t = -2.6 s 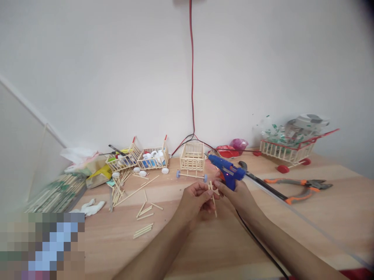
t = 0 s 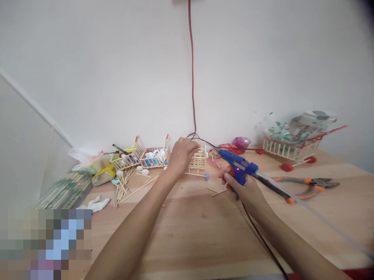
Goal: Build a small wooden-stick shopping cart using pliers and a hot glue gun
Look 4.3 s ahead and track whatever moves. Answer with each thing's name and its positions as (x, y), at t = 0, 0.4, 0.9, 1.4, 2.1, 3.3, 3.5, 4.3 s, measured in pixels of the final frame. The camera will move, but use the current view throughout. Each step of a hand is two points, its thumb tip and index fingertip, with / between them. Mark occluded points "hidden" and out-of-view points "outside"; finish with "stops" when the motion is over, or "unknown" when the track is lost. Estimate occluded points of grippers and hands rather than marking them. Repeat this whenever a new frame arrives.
blue hot glue gun: (239, 165) (241, 163) (240, 164) (240, 164) (232, 168) stops
pair of short wooden sticks: hidden hidden hidden hidden (194, 173) (195, 171) (196, 175) (196, 183)
left hand: (199, 150)/(201, 152) (201, 152)/(202, 154) (202, 152)/(203, 155) (201, 152)/(203, 155) (200, 167)/(199, 167) (198, 172)/(198, 172) (199, 176)/(200, 176) (195, 184)/(200, 186)
right hand: (224, 172)/(226, 173) (227, 171)/(228, 172) (226, 172)/(227, 173) (226, 172)/(226, 173) (228, 174)/(223, 185) (227, 178)/(222, 187) stops

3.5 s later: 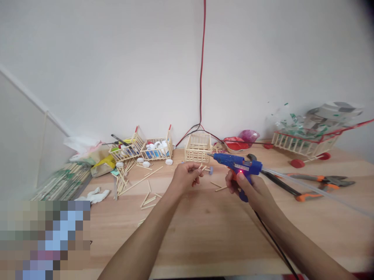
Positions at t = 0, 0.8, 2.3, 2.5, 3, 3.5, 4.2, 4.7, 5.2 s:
blue hot glue gun: (240, 165) (240, 164) (242, 177) (242, 176) (243, 177) (243, 177) (246, 178) (245, 177) (241, 178)
pair of short wooden sticks: (200, 169) (199, 177) (203, 169) (203, 170) (202, 169) (201, 169) (204, 167) (204, 169) (202, 171)
left hand: (204, 170)/(205, 170) (198, 178)/(204, 180) (209, 170)/(209, 169) (208, 172)/(207, 170) (205, 171)/(205, 170) (205, 169)/(206, 170) (208, 168)/(209, 167) (204, 172)/(206, 173) (201, 174)/(203, 174)
right hand: (235, 173)/(228, 183) (237, 172)/(231, 184) (235, 186)/(234, 199) (236, 186)/(235, 200) (234, 187)/(236, 202) (234, 187)/(235, 201) (237, 188)/(237, 202) (237, 187)/(236, 200) (234, 187)/(236, 203)

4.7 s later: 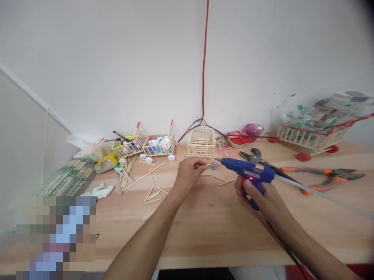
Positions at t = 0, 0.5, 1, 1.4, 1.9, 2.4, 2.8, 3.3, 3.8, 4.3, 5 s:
left hand: (207, 167)/(209, 167) (205, 169)/(207, 169) (207, 169)/(208, 170) (207, 168)/(209, 169) (207, 169)/(208, 169) (208, 170)/(209, 171) (210, 168)/(210, 168) (202, 175)/(205, 178) (208, 168)/(208, 170) (212, 184)/(211, 185) (203, 167)/(206, 167)

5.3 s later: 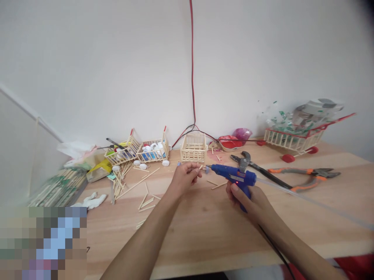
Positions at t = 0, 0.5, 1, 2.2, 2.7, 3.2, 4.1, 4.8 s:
blue hot glue gun: (236, 176) (236, 175) (238, 175) (239, 175) (239, 175) (243, 173) (251, 169) (248, 171)
pair of short wooden sticks: (198, 169) (198, 169) (200, 167) (200, 168) (200, 168) (200, 167) (201, 151) (202, 152)
left hand: (202, 169)/(202, 169) (202, 170)/(203, 171) (204, 168)/(203, 167) (202, 169)/(203, 166) (201, 168)/(203, 167) (201, 168)/(202, 166) (202, 150)/(205, 148) (201, 149)/(203, 148)

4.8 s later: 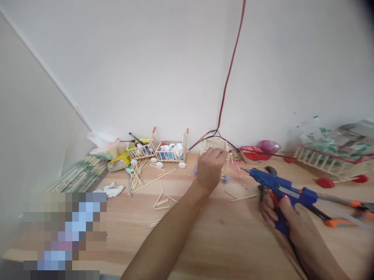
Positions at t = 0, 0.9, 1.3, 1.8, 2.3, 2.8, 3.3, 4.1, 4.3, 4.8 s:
blue hot glue gun: (283, 190) (280, 194) (278, 193) stops
pair of short wooden sticks: (226, 159) (226, 176) stops
left hand: (226, 157)/(227, 156) (223, 171)/(228, 173) (222, 174)/(227, 174) stops
right hand: (279, 196)/(271, 211) (279, 203)/(270, 218) (277, 204)/(270, 219) (273, 203)/(269, 220) (272, 204)/(268, 220) (272, 203)/(269, 219) stops

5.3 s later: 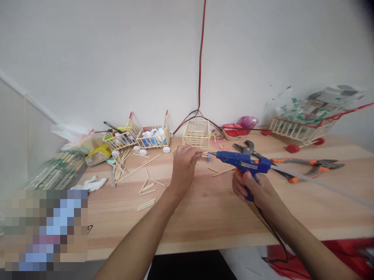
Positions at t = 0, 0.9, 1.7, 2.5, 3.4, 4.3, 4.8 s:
right hand: (243, 172)/(244, 188) (244, 172)/(245, 188) (242, 172)/(246, 190) (241, 173)/(245, 190) (241, 173)/(245, 191) (245, 171)/(246, 188) (246, 170)/(238, 181)

